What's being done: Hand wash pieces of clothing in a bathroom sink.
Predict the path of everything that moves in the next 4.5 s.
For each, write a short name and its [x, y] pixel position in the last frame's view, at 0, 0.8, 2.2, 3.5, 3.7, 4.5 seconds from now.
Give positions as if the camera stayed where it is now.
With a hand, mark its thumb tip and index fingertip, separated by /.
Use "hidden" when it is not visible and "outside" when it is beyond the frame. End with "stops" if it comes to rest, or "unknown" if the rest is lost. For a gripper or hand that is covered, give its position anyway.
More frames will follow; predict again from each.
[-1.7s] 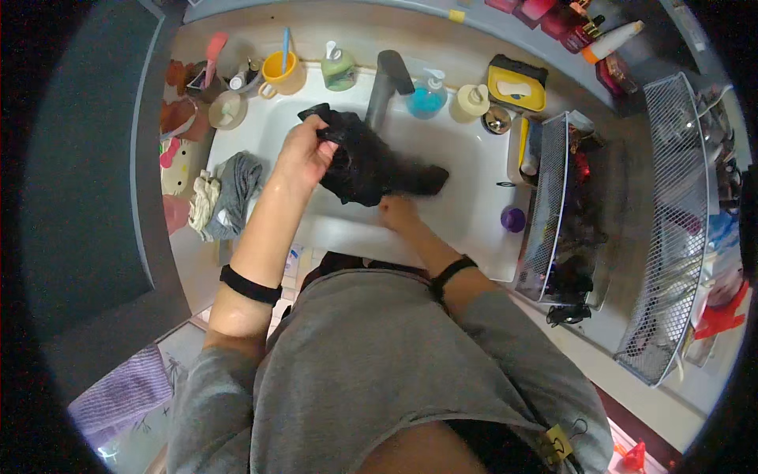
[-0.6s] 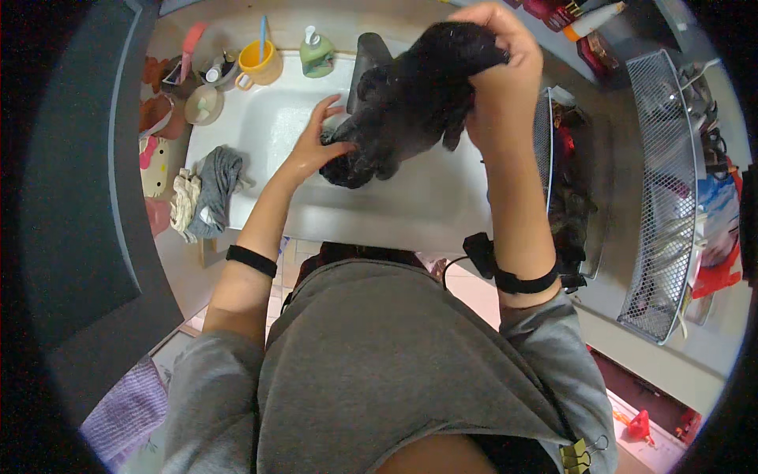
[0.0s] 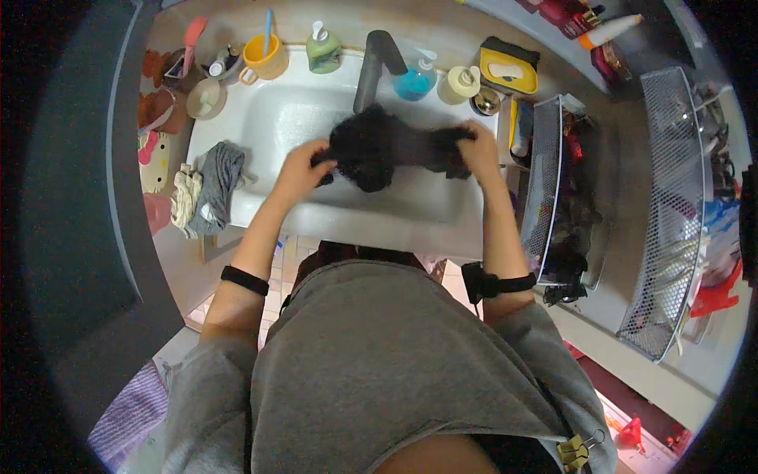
wet black garment: [381, 147] [349, 180] [382, 166] [392, 163] [400, 154] [380, 160]
left hand: [334, 165]/[328, 153] [320, 194]/[322, 191] [356, 185]/[360, 174] [248, 83]/[251, 74] [246, 61]/[251, 49] [381, 175]/[383, 175]
right hand: [462, 141]/[461, 127] [346, 134]/[352, 123] [405, 180]/[408, 170] [436, 127]/[446, 110] [451, 89]/[467, 72] [410, 150]/[401, 143]

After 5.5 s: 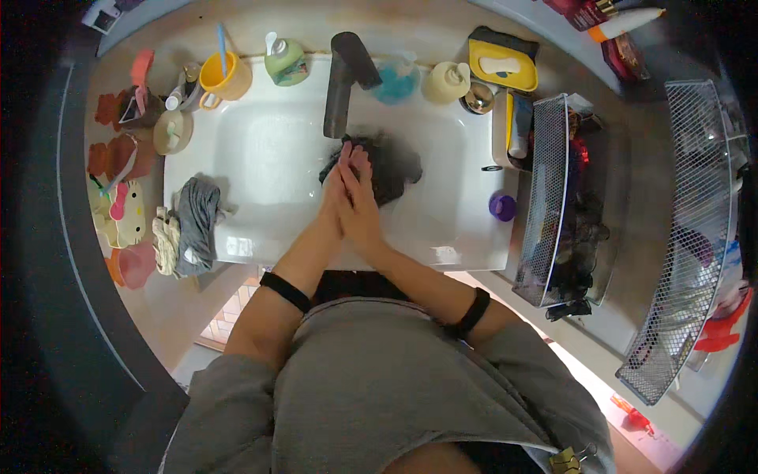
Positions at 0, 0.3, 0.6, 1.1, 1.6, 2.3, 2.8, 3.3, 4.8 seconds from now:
wet black garment: [381, 168] [377, 168] [365, 170] [362, 171] [376, 170] [374, 168] [373, 173] stops
left hand: [367, 169]/[382, 162] [342, 169]/[359, 159] [358, 176]/[373, 172] [343, 152]/[355, 162] [334, 158]/[364, 159] [341, 163]/[368, 161] [358, 161]/[362, 170] [337, 159]/[372, 162] [356, 169]/[376, 170]
right hand: [369, 162]/[368, 141] [377, 150]/[370, 145] [367, 161]/[376, 146] [372, 153]/[385, 139] [355, 181]/[364, 167] [352, 170]/[358, 170] [393, 163]/[407, 156] [335, 222]/[346, 214] [359, 168]/[368, 166]

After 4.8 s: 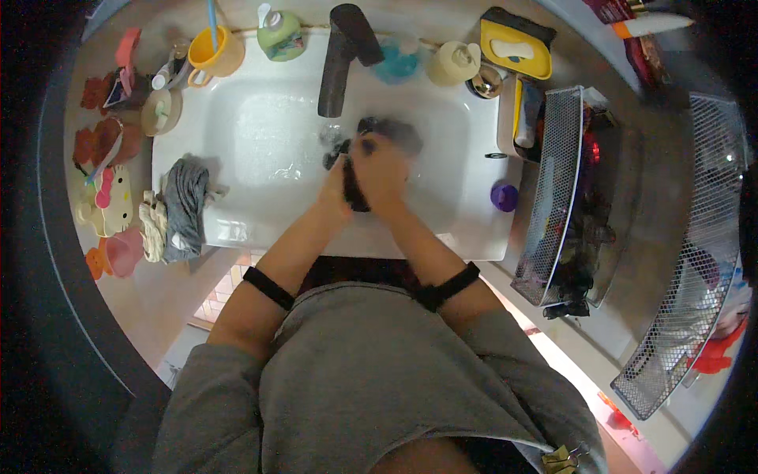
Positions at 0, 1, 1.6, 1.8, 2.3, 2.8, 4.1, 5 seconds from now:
wet black garment: [365, 160] [364, 155] [343, 159] [333, 159] [333, 171] [345, 167] [325, 161] [349, 168]
left hand: [348, 151]/[369, 152] [265, 158]/[280, 161] [328, 154]/[331, 157] [305, 158]/[306, 164] [336, 188]/[325, 167] [334, 200]/[310, 183] [218, 155]/[215, 161] [267, 201]/[271, 183]
right hand: [351, 151]/[361, 148] [465, 140]/[457, 130] [374, 178]/[385, 153] [371, 174]/[380, 151] [350, 187]/[361, 164] [377, 177]/[382, 164] [443, 162]/[450, 144] [436, 165]/[437, 147]

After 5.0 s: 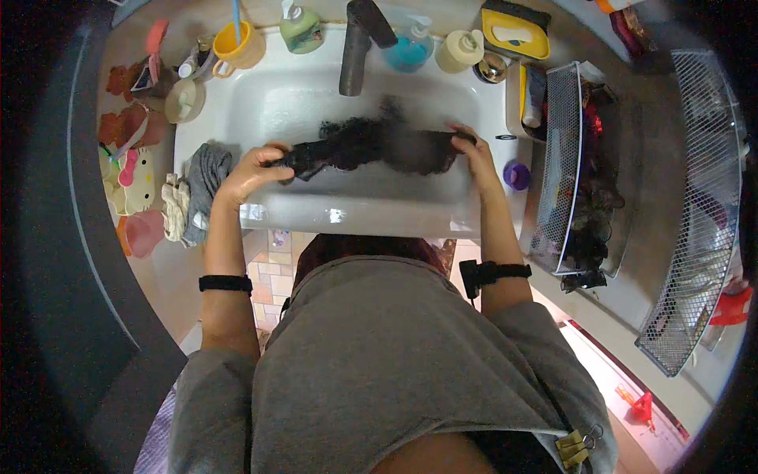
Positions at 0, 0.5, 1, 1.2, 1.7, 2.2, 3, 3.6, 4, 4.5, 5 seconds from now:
wet black garment: [370, 147] [360, 144] [359, 141] [362, 142] [378, 140] [365, 146] [354, 142] [380, 153] [380, 149] [378, 147] [372, 153]
left hand: [291, 177]/[294, 162] [313, 122]/[345, 126] [337, 131]/[352, 126] [326, 116]/[345, 115] [332, 184]/[322, 161] [357, 123]/[370, 127] [367, 145]/[373, 136] [385, 138]/[401, 140] [387, 162]/[376, 149] [343, 113]/[376, 125] [354, 125]/[374, 125]
right hand: [450, 145]/[451, 131] [308, 184]/[318, 159] [339, 125]/[350, 134] [387, 107]/[405, 99] [420, 135]/[416, 120] [377, 106]/[384, 114] [365, 123]/[381, 111] [389, 125]/[400, 124] [392, 132]/[398, 122] [362, 160]/[366, 150] [367, 126]/[377, 129]

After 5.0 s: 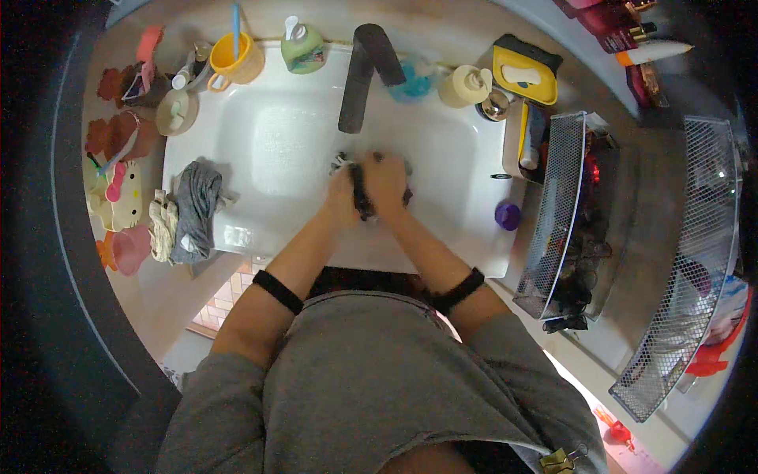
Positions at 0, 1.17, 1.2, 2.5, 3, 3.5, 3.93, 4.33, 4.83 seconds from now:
wet black garment: [364, 186] [366, 186] [368, 184] [364, 193] [365, 180] [368, 167] [373, 187] [372, 174] [359, 176]
left hand: [347, 157]/[367, 157] [325, 163]/[351, 171] [331, 164]/[357, 174] [361, 174]/[391, 181] [360, 171]/[375, 174] [391, 192]/[384, 177] [355, 163]/[387, 170] [381, 183]/[389, 176] [366, 175]/[380, 178]
right hand: [360, 159]/[370, 160] [359, 167]/[360, 168] [357, 167]/[360, 170] [359, 206]/[372, 198] [362, 187]/[369, 181] [399, 164]/[388, 162] [336, 217]/[351, 210] [373, 166]/[376, 168] [364, 176]/[372, 168]

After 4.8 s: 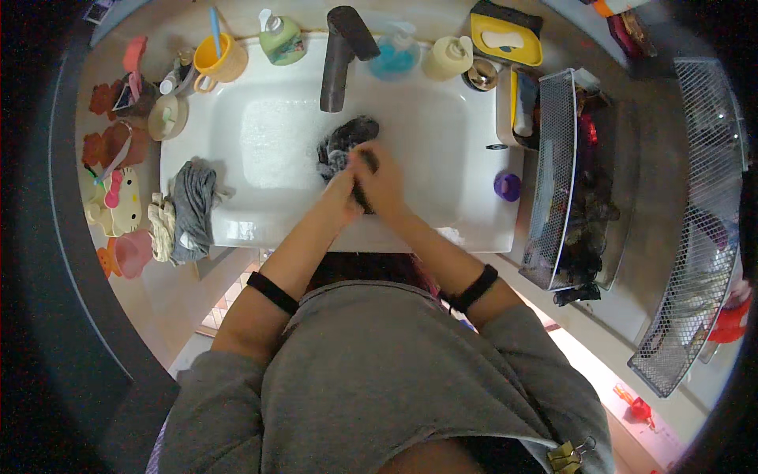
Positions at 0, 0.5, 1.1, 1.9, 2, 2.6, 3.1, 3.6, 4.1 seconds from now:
wet black garment: [353, 156] [364, 161] [360, 152] [362, 163] [366, 166] [358, 164] [356, 170] [374, 164] [356, 188]
left hand: [361, 156]/[375, 158] [361, 153]/[374, 155] [366, 153]/[363, 146] [351, 152]/[368, 154] [357, 151]/[371, 154] [340, 143]/[365, 150] [353, 148]/[366, 149] [323, 175]/[312, 167] [346, 194]/[347, 144]
right hand: [356, 155]/[365, 146] [353, 145]/[361, 142] [379, 133]/[382, 125] [356, 142]/[368, 136] [366, 132]/[378, 128] [321, 190]/[329, 167] [356, 149]/[370, 137] [416, 125]/[403, 124] [389, 190]/[393, 101]

